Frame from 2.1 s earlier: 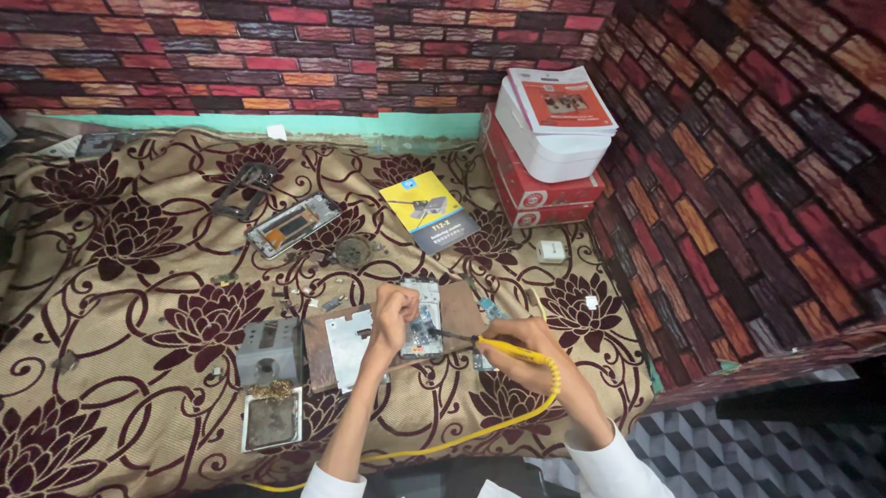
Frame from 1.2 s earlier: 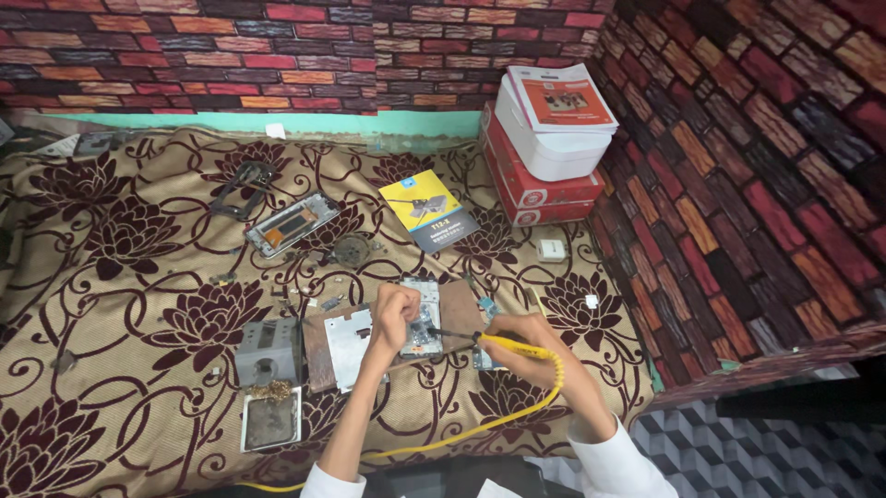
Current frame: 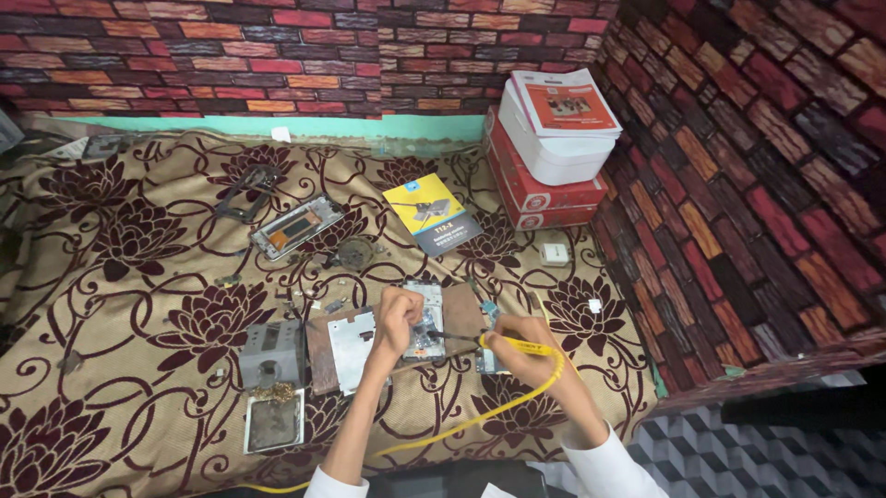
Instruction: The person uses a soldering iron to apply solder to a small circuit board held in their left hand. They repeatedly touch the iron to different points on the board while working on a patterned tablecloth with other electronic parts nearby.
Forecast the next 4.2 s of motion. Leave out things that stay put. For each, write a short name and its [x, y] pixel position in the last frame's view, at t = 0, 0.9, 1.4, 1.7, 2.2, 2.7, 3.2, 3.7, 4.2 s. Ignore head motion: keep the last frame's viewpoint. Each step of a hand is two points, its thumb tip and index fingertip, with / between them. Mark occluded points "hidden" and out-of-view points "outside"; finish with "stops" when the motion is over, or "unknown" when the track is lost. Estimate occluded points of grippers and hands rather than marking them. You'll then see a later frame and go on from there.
yellow soldering iron: [491, 340] [485, 337] [481, 348] [479, 345] [473, 351] [490, 358] [484, 349] [479, 347] [476, 363]
right hand: [486, 337]/[499, 347] [486, 332]/[499, 346] [475, 353]/[479, 352] [476, 344]/[486, 352] [466, 351]/[475, 355] [492, 358]/[498, 369] [480, 350]/[493, 359] [473, 347]/[484, 358] [473, 363]/[481, 371]

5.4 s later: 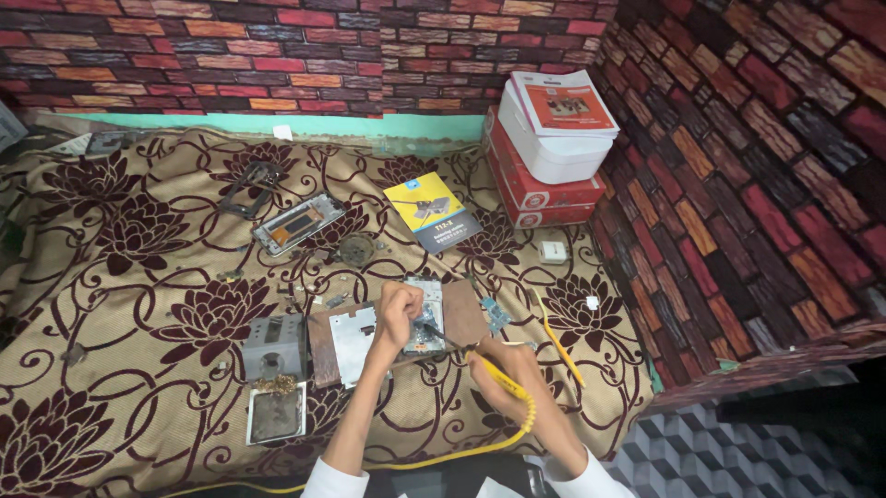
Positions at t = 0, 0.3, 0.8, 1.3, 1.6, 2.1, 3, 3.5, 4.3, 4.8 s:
yellow soldering iron: [476, 358] [470, 363] [471, 368] [471, 373] [469, 374] [471, 375] [470, 372] [469, 379] [468, 389] [466, 389]
right hand: [471, 360]/[480, 370] [466, 371]/[471, 371] [471, 375]/[479, 379] [470, 378]/[480, 386] [466, 379]/[477, 386] [469, 381]/[479, 385] [467, 375]/[476, 383] [463, 384]/[473, 389] [466, 399]/[477, 403] [464, 397]/[474, 401]

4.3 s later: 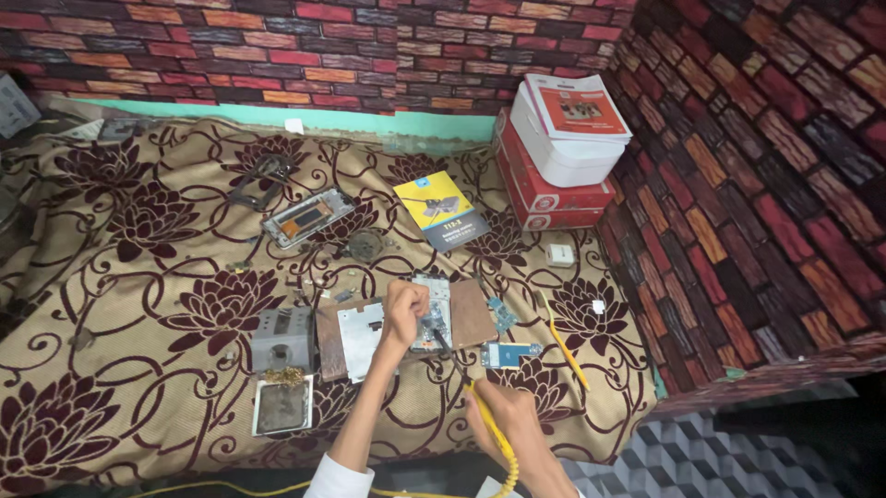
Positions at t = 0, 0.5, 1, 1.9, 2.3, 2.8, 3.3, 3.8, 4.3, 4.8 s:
yellow soldering iron: [471, 389] [469, 389] [468, 385] [566, 358] [506, 372] [477, 373] [472, 387] stops
right hand: [468, 398]/[479, 403] [466, 396]/[476, 401] [464, 393]/[474, 396] [570, 360]/[567, 366] [510, 379]/[512, 378] [478, 380]/[482, 377] [471, 396]/[475, 395] [474, 393]/[476, 392] stops

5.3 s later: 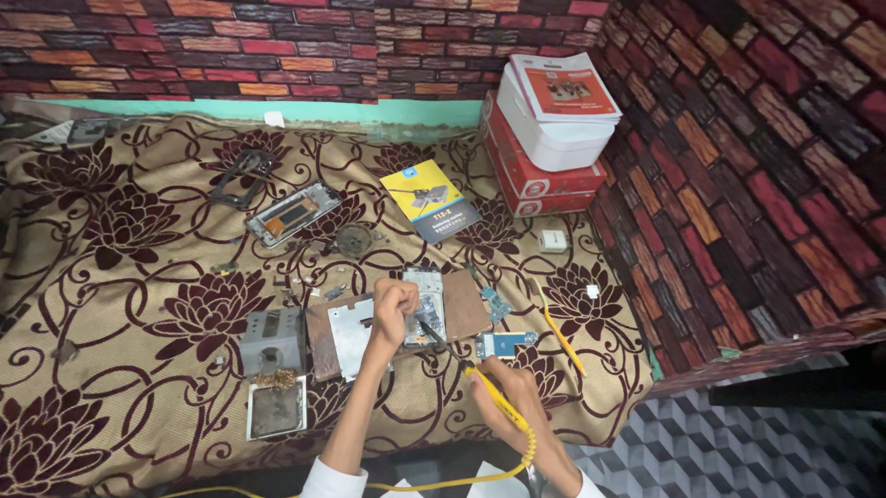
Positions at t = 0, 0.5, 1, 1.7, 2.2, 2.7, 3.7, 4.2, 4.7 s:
yellow soldering iron: [472, 372] [472, 372] [472, 374] [475, 366] [477, 368] [477, 370] [481, 368] [521, 321] [390, 327]
left hand: [401, 293]/[394, 312] [401, 293]/[393, 310] [401, 293]/[394, 309] [397, 294]/[393, 311] [397, 296]/[391, 314] [392, 294]/[389, 313] [393, 296]/[385, 312] [411, 304]/[406, 322] [457, 338]/[454, 326]
right hand: [473, 379]/[480, 384] [474, 380]/[480, 384] [473, 378]/[477, 382] [476, 371]/[479, 372] [474, 381]/[480, 368] [475, 386]/[481, 369] [477, 380]/[487, 381] [525, 323]/[528, 327] [390, 338]/[407, 334]

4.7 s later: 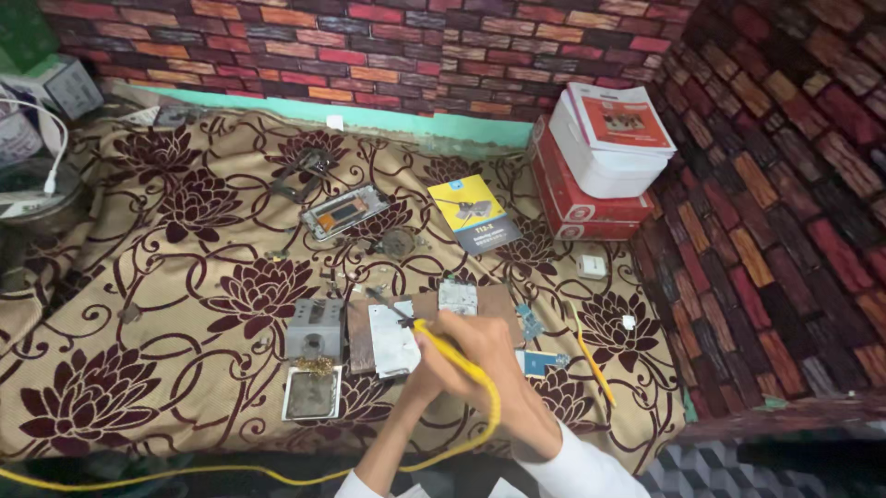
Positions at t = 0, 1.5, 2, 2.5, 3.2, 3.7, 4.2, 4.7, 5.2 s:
yellow soldering iron: [425, 329] [432, 255] [424, 255] [429, 260] [554, 266] [516, 389] [510, 385] [511, 366] [517, 360]
left hand: [482, 351]/[480, 340] [471, 344]/[469, 341] [469, 342]/[458, 347] [471, 341]/[462, 345] [481, 352]/[480, 348] [427, 312]/[420, 325] [425, 315]/[418, 328] [420, 318]/[413, 333] [421, 289]/[413, 304]
right hand: [424, 340]/[440, 339] [424, 253]/[437, 254] [414, 252]/[428, 254] [419, 256]/[435, 259] [557, 273]/[558, 276] [519, 397]/[521, 397] [509, 397]/[512, 397] [509, 374]/[516, 378] [516, 365]/[522, 371]

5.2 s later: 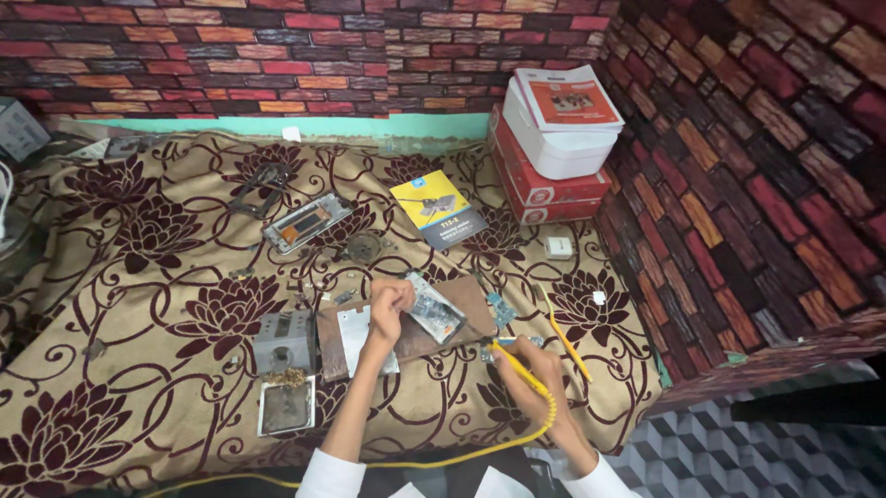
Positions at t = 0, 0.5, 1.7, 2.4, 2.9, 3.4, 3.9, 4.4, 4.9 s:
yellow soldering iron: [498, 349] [501, 338] [505, 313] [503, 293] [502, 291] [504, 303] [534, 321] [515, 330] [513, 327]
left hand: [397, 290]/[392, 306] [406, 316]/[404, 332] [416, 310]/[411, 324] stops
right hand: [498, 353]/[505, 358] [502, 343]/[509, 344] [506, 309]/[518, 322] [500, 289]/[506, 299] [504, 293]/[508, 277] [499, 305]/[514, 311] [540, 327]/[542, 332] [517, 334]/[520, 339] [519, 331]/[526, 339]

